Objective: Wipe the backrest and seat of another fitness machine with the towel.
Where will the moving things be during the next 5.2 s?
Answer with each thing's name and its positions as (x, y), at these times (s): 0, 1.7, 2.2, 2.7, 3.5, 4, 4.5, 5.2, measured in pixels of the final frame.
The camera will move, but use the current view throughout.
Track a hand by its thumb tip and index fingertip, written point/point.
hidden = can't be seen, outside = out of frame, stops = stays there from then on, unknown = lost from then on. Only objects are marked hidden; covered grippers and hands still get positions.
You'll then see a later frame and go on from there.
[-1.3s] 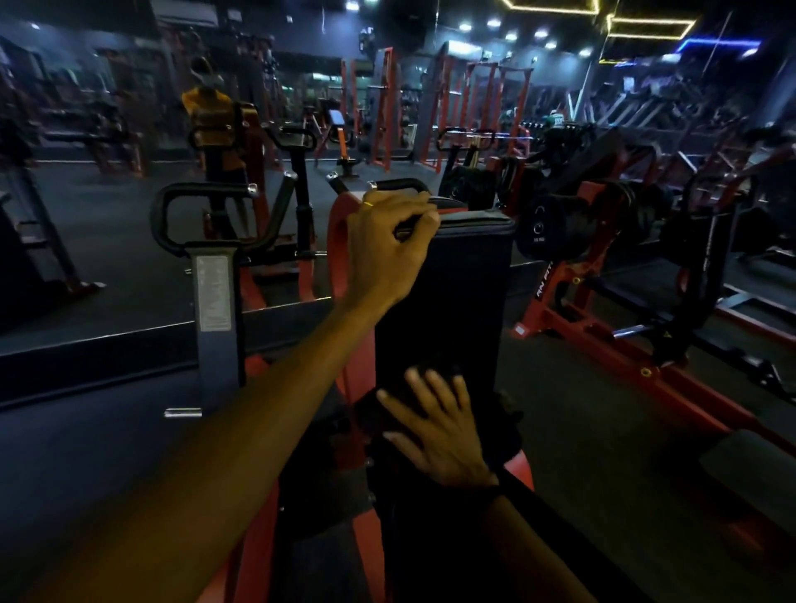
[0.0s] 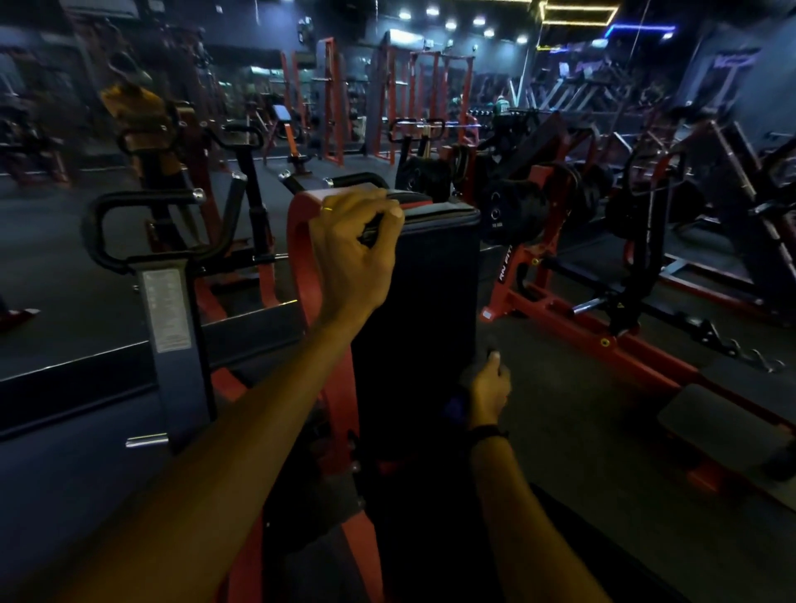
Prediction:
dark folded towel: (470, 388) (434, 216) (409, 288) (390, 347) (442, 397) (456, 395) (466, 395) (521, 380)
left hand: (385, 203)/(391, 202) (325, 194)/(312, 169) (332, 188)/(348, 203) (326, 194)/(361, 204) (373, 241)/(369, 209) unknown
right hand: (489, 352)/(483, 360) (382, 187)/(384, 188) unknown

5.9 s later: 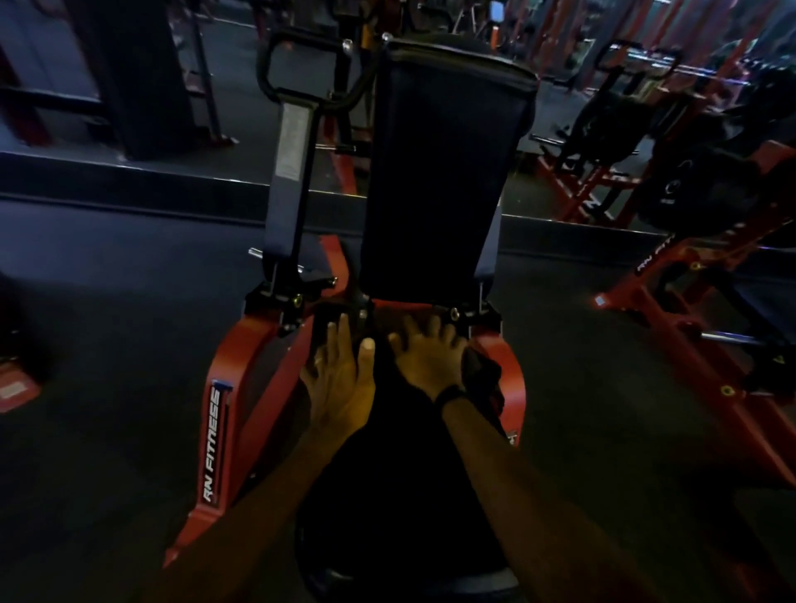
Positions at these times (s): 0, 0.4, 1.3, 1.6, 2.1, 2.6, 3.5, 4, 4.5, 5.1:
dark folded towel: (442, 354) (447, 348) (436, 342) (420, 387) (373, 398) (337, 432) (434, 342) (450, 349) (472, 377) (488, 410)
left hand: (364, 340)/(343, 313) (348, 335)/(332, 313) (306, 335)/(312, 332) (305, 353)/(312, 341) (264, 362)/(264, 343) (222, 385)/(245, 372) (345, 368)/(335, 341) (354, 366)/(338, 335) (366, 375)/(346, 347) (370, 377)/(352, 343)
right hand: (397, 337)/(410, 317) (414, 334)/(422, 315) (396, 331)/(407, 315) (402, 407)/(393, 374) (307, 426)/(321, 429) (289, 462)/(293, 444) (403, 332)/(415, 319) (436, 333)/(445, 329) (452, 359)/(459, 363) (464, 390)/(484, 383)

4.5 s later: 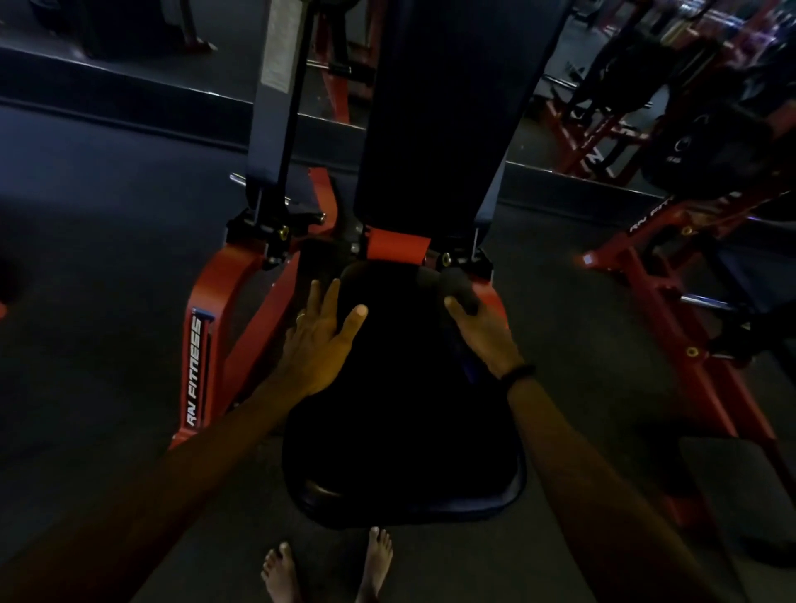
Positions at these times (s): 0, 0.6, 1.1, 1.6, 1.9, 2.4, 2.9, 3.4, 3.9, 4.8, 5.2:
dark folded towel: (466, 317) (480, 350) (486, 412) (437, 490) (383, 491) (337, 328) (417, 381) (456, 394) (464, 448) (423, 447) (439, 344)
left hand: (359, 306)/(338, 277) (363, 308)/(344, 273) (345, 331)/(320, 283) (294, 345)/(292, 317) (200, 321)/(186, 290) (240, 371)/(233, 337) (281, 380)/(269, 333) (300, 372)/(289, 325) (297, 374)/(289, 326) (314, 392)/(305, 332) (308, 372)/(289, 324)
right hand: (448, 297)/(454, 303) (458, 329)/(477, 324) (476, 395)/(499, 357) (405, 507)/(371, 470) (371, 551)/(328, 497) (280, 348)/(305, 330) (385, 374)/(391, 336) (427, 378)/(431, 344) (431, 423)/(437, 384) (356, 451)/(352, 392) (393, 339)/(398, 305)

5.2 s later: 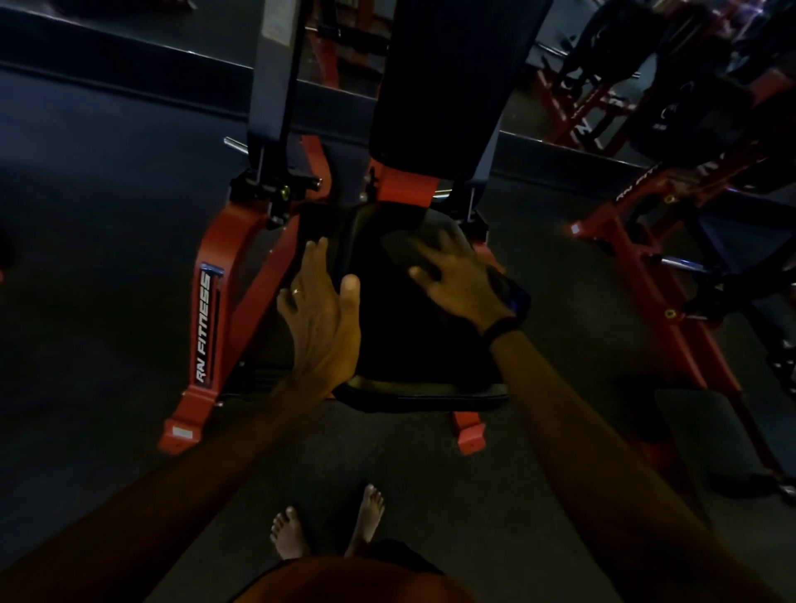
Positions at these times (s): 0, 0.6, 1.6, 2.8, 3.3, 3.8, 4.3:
dark folded towel: (450, 267) (368, 314) (451, 238) (449, 265) (481, 337) (454, 344) (390, 340)
left hand: (350, 267)/(325, 237) (291, 246)/(314, 258) (352, 284)/(323, 260) (360, 290)/(317, 264) (376, 291)/(344, 261) (367, 288)/(343, 267) (325, 299)/(317, 311)
right hand: (410, 262)/(412, 235) (327, 320)/(303, 296) (438, 229)/(426, 207) (439, 252)/(432, 229) (468, 326)/(470, 290) (406, 355)/(398, 309) (349, 303)/(356, 289)

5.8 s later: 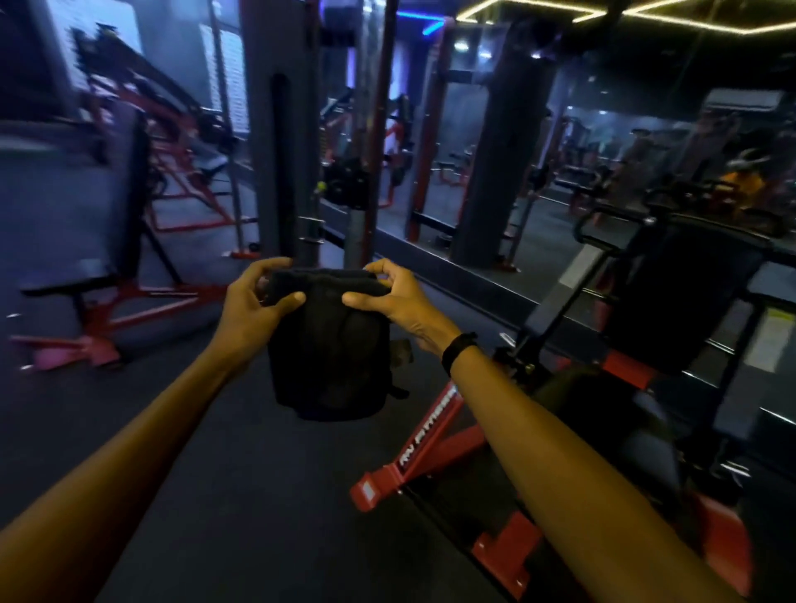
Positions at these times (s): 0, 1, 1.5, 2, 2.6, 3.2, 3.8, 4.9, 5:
dark folded towel: (330, 344) (17, 286) outside outside outside outside outside outside outside
left hand: (301, 299)/(293, 266) outside outside outside outside outside outside outside outside
right hand: (350, 301)/(360, 281) (43, 240)/(55, 224) (17, 127)/(25, 109) outside outside outside outside outside outside

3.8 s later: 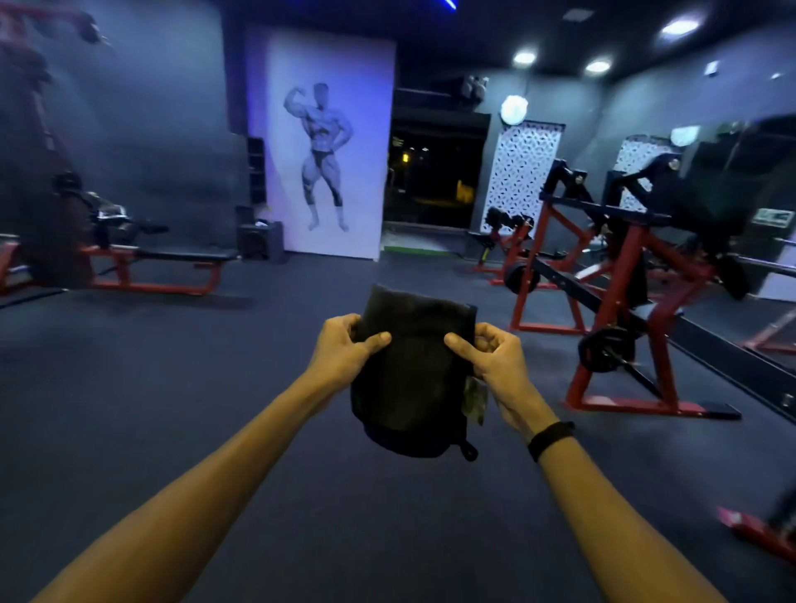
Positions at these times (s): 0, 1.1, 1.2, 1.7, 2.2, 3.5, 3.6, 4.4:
dark folded towel: (413, 370) (434, 235) (437, 232) (460, 226) (460, 224) (481, 211) (483, 210) (528, 206)
left hand: (387, 334)/(380, 332) (424, 222)/(422, 227) (429, 220)/(427, 224) (454, 215)/(453, 207) (455, 217)/(455, 213) (477, 208)/(476, 205) (480, 207)/(479, 204) (526, 202)/(526, 200)
right hand: (448, 339)/(451, 333) (445, 224)/(448, 223) (449, 221)/(451, 221) (469, 216)/(470, 217) (466, 215)/(467, 216) (486, 205)/(487, 205) (489, 205)/(490, 205) (534, 202)/(536, 203)

